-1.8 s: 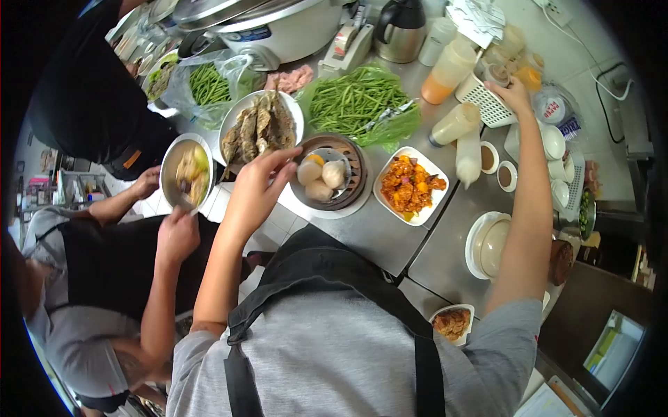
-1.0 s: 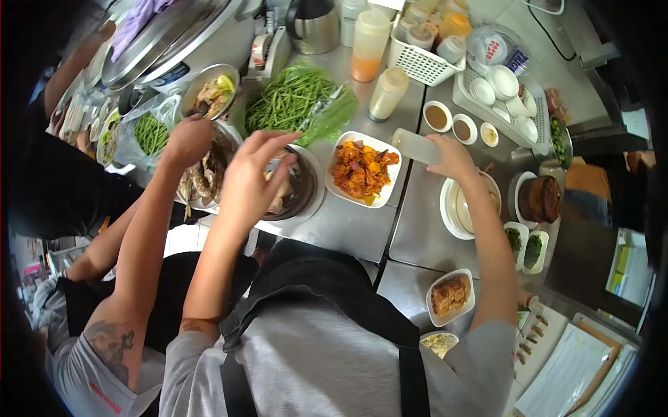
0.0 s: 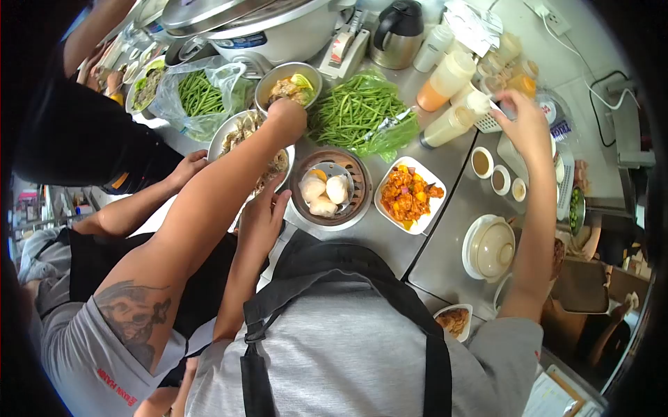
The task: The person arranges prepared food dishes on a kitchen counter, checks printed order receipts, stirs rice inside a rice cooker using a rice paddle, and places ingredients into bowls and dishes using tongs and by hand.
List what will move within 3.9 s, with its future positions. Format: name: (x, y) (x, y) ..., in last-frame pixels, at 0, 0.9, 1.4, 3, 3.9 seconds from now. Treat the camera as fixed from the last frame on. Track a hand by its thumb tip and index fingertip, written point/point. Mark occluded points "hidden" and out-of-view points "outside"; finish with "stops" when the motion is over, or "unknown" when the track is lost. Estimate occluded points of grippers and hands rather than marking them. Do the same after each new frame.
white square dish of orange glazed meat: (410, 195) (413, 255) (395, 336) stops
bamboo steamer with three white dumplings: (330, 187) (330, 187) (330, 187) (338, 169) (346, 190)
round white underplate: hidden hidden hidden (328, 196) (340, 203)
left hand: (288, 194)/(282, 179) (437, 247)/(447, 236) (447, 313)/(457, 299) (317, 135)/(321, 120) (328, 161)/(336, 160)
right hand: (498, 114)/(499, 98) (409, 284)/(410, 273) (375, 353)/(378, 345) (352, 218)/(365, 209) (367, 224)/(368, 221)

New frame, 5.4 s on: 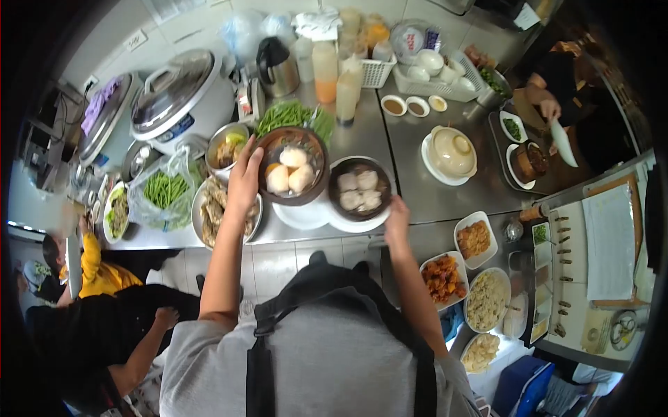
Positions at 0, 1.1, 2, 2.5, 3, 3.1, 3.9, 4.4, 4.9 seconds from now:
clear squeeze bottle: (353, 73) (353, 73) (451, 187) (458, 200) (408, 170) (392, 161) (369, 107) (361, 104) (361, 104)
bamboo steamer with three white dumplings: (290, 166) (340, 169) (340, 169) (340, 169) (340, 169) (340, 169) (340, 169) (362, 126) (522, 108)
bamboo steamer with four siomai dumplings: (359, 189) (409, 198) stops
round white underplate: (305, 201) (305, 201) (305, 201) (305, 201) (305, 201) (305, 201) (305, 201) (367, 134) (521, 111)
round white underplate: (358, 196) (403, 201) stops
left hand: (260, 152)/(257, 141) (294, 199)/(284, 185) (316, 167)/(309, 155) (306, 188)/(300, 183) (308, 195)/(301, 185) (306, 195)/(300, 185) (311, 187)/(305, 180) (325, 132)/(317, 121) (482, 114)/(480, 106)
right hand: (392, 198)/(385, 195) (355, 86)/(363, 66) (451, 195)/(444, 170) (456, 198)/(448, 185) (410, 174)/(400, 155) (394, 160)/(383, 147) (357, 115)/(384, 92) (421, 125)/(413, 122) (536, 132)/(533, 127)

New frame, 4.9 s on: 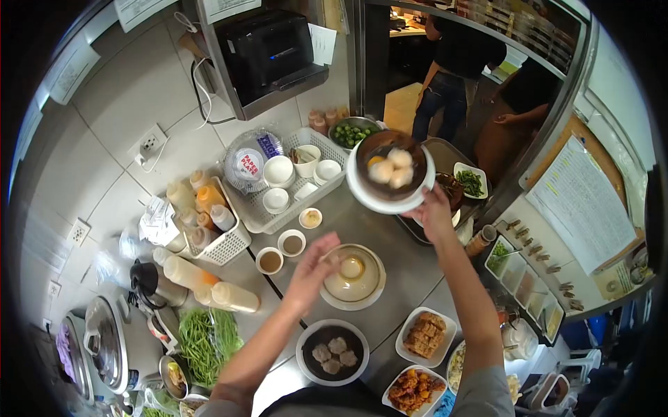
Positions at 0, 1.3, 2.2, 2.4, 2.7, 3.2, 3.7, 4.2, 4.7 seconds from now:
bamboo steamer with three white dumplings: (391, 165) (437, 151) (408, 164) stops
round white underplate: (390, 176) (431, 151) hidden hidden hidden hidden hidden (405, 166) (405, 166)
long printed order receipt: hidden hidden (202, 229) (255, 365) (261, 370) (257, 366) (257, 366) (223, 236) outside
left hand: (332, 261)/(330, 239) (283, 308)/(291, 298) (240, 377)/(239, 366) (259, 377)/(247, 364) (267, 379)/(252, 364) (264, 372)/(249, 355) (265, 372)/(248, 355) (254, 380)/(240, 368) (126, 243)/(107, 207)
right hand: (422, 187)/(417, 181) (426, 149)/(434, 145) (225, 212)/(228, 205) (277, 365)/(275, 360) (282, 376)/(276, 371) (261, 363)/(260, 361) (273, 355)/(271, 352) (240, 211)/(243, 196) outside

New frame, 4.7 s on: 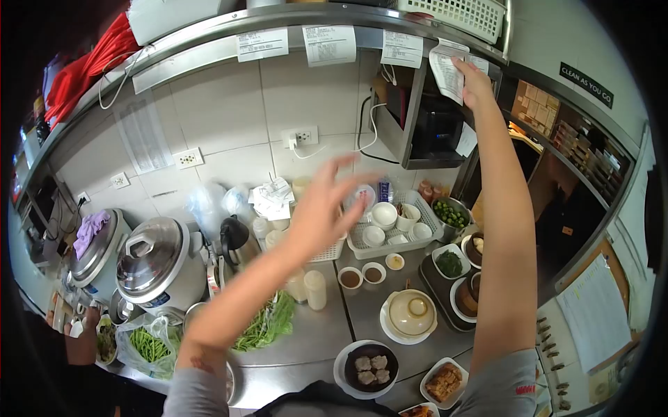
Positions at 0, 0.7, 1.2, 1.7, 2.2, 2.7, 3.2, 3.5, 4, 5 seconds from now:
white square dish of sliced fried rolls: (445, 383) (445, 383) (445, 383) (445, 383) (445, 383) (458, 379) (464, 391) (437, 391) (376, 379) (367, 380)
bamboo steamer with four siomai dumplings: (371, 368) (371, 368) (371, 368) (371, 368) (371, 368) (407, 358) (443, 342) stops
round white underplate: (365, 369) (365, 369) (365, 369) (365, 369) (365, 369) (400, 362) (437, 346) stops
long printed order receipt: (449, 73) (428, 81) hidden hidden hidden hidden hidden hidden hidden hidden
short printed order receipt: (402, 49) (280, 160) (275, 183) (273, 196) hidden hidden hidden hidden hidden hidden
lidded beige clay pot on a plate: (410, 315) (410, 315) (410, 315) (408, 311) (406, 300) stops
left hand: (363, 198)/(376, 171) (280, 177)/(279, 161) (273, 170)/(269, 169) (274, 187)/(266, 179) (336, 338)/(340, 334) (379, 356)/(377, 350) (417, 348)/(411, 340) (419, 384)/(423, 382) (355, 374)/(360, 376) (341, 378)/(348, 381)
right hand: (450, 60)/(458, 60) (460, 148)/(460, 135) (429, 357)/(430, 352) (412, 333)/(431, 331) (476, 359)/(478, 352) (482, 380)/(483, 375) (487, 396)/(488, 392) (462, 395)/(464, 389) outside outside

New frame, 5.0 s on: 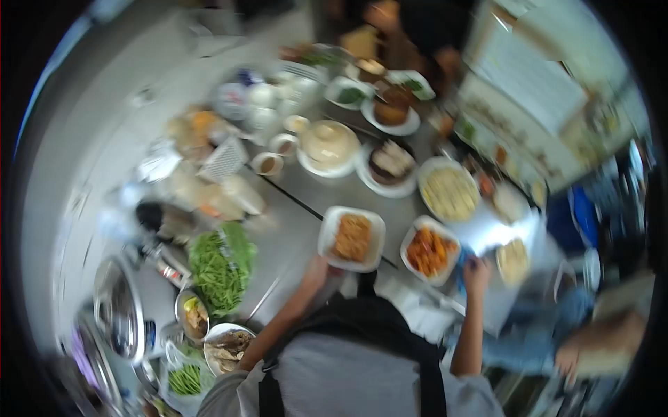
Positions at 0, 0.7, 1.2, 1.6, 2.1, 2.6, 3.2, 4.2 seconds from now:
white square dish of orange glazed meat: (430, 251) (433, 252) (471, 254) (472, 255) (470, 271) (481, 256) (478, 238) (499, 185)
white square dish of sliced fried rolls: (352, 239) (374, 235) (416, 238) (422, 237) stops
white dish of prawn crackers: (512, 261) (512, 261) (512, 261) (513, 259) (497, 234) (493, 227) stops
blue cleaning cloth: (464, 269) (483, 291) stops
left hand: (328, 253)/(337, 252) (348, 250)/(354, 244) (390, 246)/(393, 243) (446, 282)/(445, 278) (446, 281)/(445, 270) (455, 271)/(452, 255) (452, 256)/(448, 243) (479, 194)/(476, 185)
right hand: (469, 264)/(471, 257) (444, 275)/(441, 269) (479, 276)/(473, 273) (511, 282)/(508, 276) (507, 251)/(502, 248) (516, 200)/(518, 204) (512, 162)/(511, 158) (518, 170)/(511, 166)

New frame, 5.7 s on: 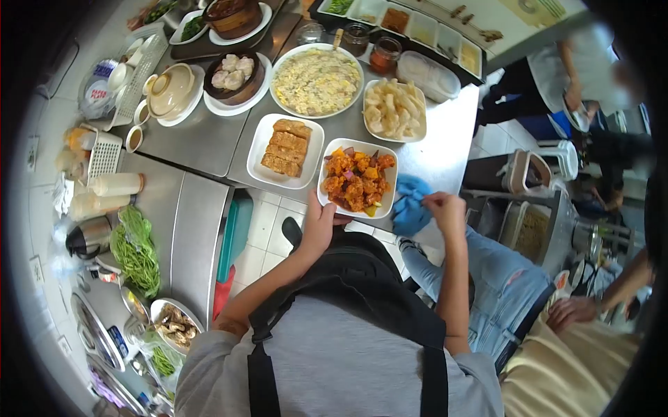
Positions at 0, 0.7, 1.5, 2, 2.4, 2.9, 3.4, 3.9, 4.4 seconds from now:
white square dish of orange glazed meat: (358, 178) (364, 185) (364, 178) (347, 167) stops
blue cleaning cloth: (411, 205) (427, 189) (408, 175) (412, 202) (421, 179) (391, 215) hidden hidden hidden
white plate of fried fish: (177, 326) (177, 326) (177, 326) (177, 326) (177, 326) (177, 326) (180, 326) (180, 269) (174, 238)
left hand: (331, 203)/(328, 186) (344, 151)/(345, 144) (349, 145)/(351, 142) (376, 160)/(379, 157) (398, 226)/(387, 221) (179, 352)/(170, 352) (196, 352)/(189, 348) (193, 311)/(180, 302) (161, 297)/(157, 300)
right hand: (427, 201)/(428, 198) (417, 176)/(428, 180) (400, 172)/(406, 168) (412, 210)/(416, 202) (423, 182)/(426, 177) (332, 152)/(324, 137) (173, 301)/(174, 295) (173, 232)/(182, 224) (126, 212)/(126, 204)

